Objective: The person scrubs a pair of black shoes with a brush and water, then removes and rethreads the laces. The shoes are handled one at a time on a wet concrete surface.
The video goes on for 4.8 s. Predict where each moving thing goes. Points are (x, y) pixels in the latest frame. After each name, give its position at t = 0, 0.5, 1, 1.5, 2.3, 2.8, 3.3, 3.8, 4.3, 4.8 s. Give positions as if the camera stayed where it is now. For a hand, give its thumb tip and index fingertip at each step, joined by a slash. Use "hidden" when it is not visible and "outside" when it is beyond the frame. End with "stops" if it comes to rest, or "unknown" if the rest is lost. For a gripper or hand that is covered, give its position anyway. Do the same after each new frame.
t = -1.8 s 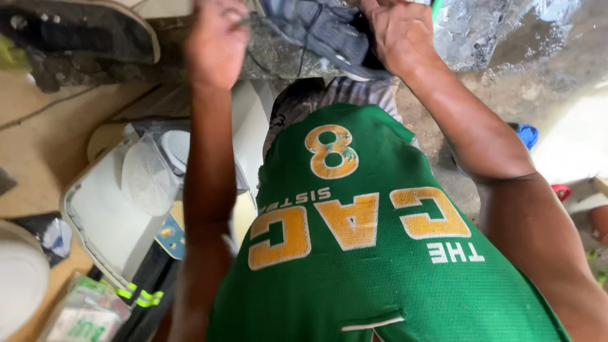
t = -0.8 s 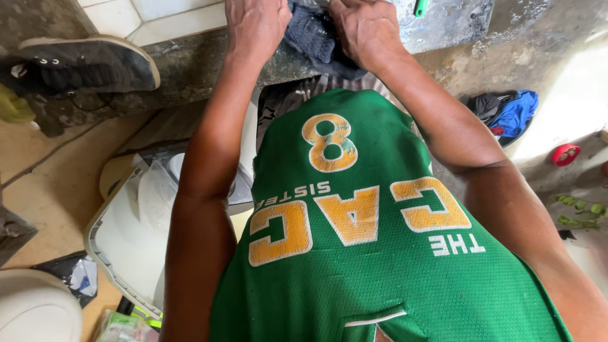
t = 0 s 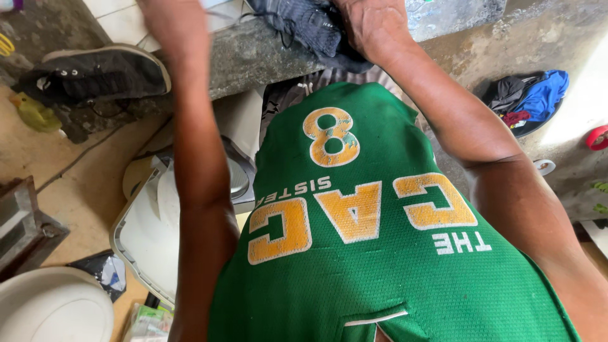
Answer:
black sneaker with pale sole: (312, 24) (311, 25) (298, 15) (301, 14) (302, 21) (293, 12) (283, 2) outside outside outside
black shoelace: (252, 15) (293, 18) (271, 13) (233, 12) (288, 16) (306, 58) (310, 37) (311, 35) (331, 25) outside
left hand: outside outside outside outside (302, 36)/(288, 49) (357, 81)/(338, 88) outside outside outside outside
right hand: (346, 15)/outside (343, 13)/outside (339, 19)/outside (343, 20)/outside (333, 12)/outside unknown

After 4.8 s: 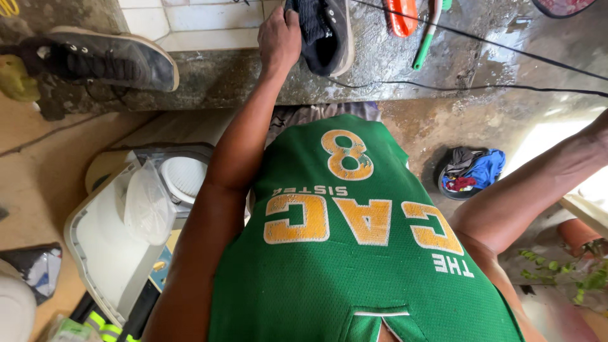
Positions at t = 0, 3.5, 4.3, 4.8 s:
black sneaker with pale sole: (325, 28) outside stops
black sneaker with pale sole: (103, 61) (164, 79) (257, 39) (265, 45)
black shoelace: (100, 67) hidden (266, 47) (257, 47)
left hand: (291, 5)/(287, 12) (133, 84)/(130, 90) (203, 27)/(183, 1) (213, 17)/(203, 12)
right hand: (599, 71)/(592, 63) outside (292, 44)/(293, 8) (296, 51)/(294, 30)

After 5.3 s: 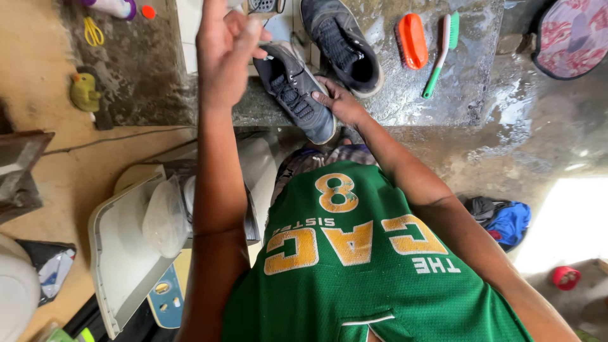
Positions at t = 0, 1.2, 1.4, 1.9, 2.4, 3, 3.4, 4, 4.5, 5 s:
black sneaker with pale sole: (295, 93) (302, 92) (303, 90) (301, 88) (287, 85) (273, 80) (272, 82) (263, 91) (282, 84) (289, 90)
black shoelace: (290, 93) (300, 86) (293, 93) (297, 85) (293, 83) (257, 87) (268, 88) (266, 92) (283, 82) (266, 78)
left hand: (254, 27)/outside (289, 93)/(279, 94) (285, 94)/(276, 87) (288, 86)/(292, 76) (279, 77)/(274, 66) (254, 100)/(246, 89) (225, 115)/(236, 117) (238, 109)/(215, 96) (284, 100)/(231, 74) (269, 84)/(254, 76)
right hand: (312, 94)/(307, 78) (313, 101)/(321, 74) (312, 99)/(320, 73) (314, 96)/(322, 70) (301, 92)/(300, 85) (284, 92)/(278, 73) (289, 93)/(286, 80) (279, 84)/(275, 78) (281, 88)/(278, 88) (301, 77)/(288, 66)

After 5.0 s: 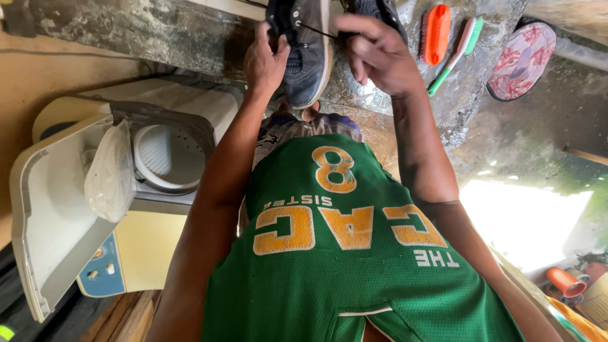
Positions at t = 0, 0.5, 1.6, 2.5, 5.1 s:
black sneaker with pale sole: (304, 48) (301, 53) (298, 52) (283, 66) (275, 84)
black shoelace: (315, 31) (312, 28) (285, 47) (273, 54) (267, 74)
left hand: (285, 35)/(269, 20) (285, 47)/(277, 25) (280, 54)/(269, 51) (224, 69)/(226, 80) (248, 53)/(234, 63)
right hand: (357, 43)/(339, 25) (312, 75)/(323, 64) (295, 52)/(303, 21) (285, 56)/(295, 50) (342, 70)/(320, 73)

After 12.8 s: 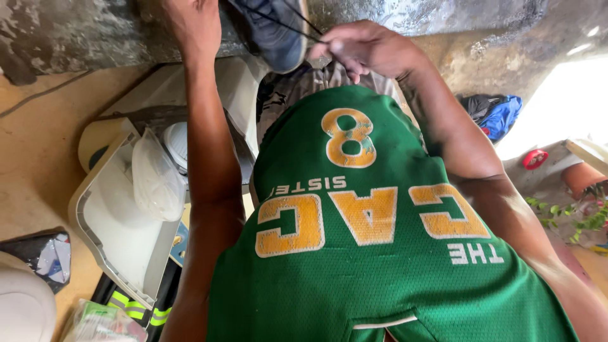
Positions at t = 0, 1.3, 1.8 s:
black sneaker with pale sole: (271, 27) (274, 22) (287, 25)
black shoelace: (299, 27) (380, 14) (381, 15)
left hand: outside (256, 17)/(246, 1) (261, 6)/(263, 9)
right hand: (348, 44)/(332, 47) (291, 26)/outside (289, 9)/(291, 0)

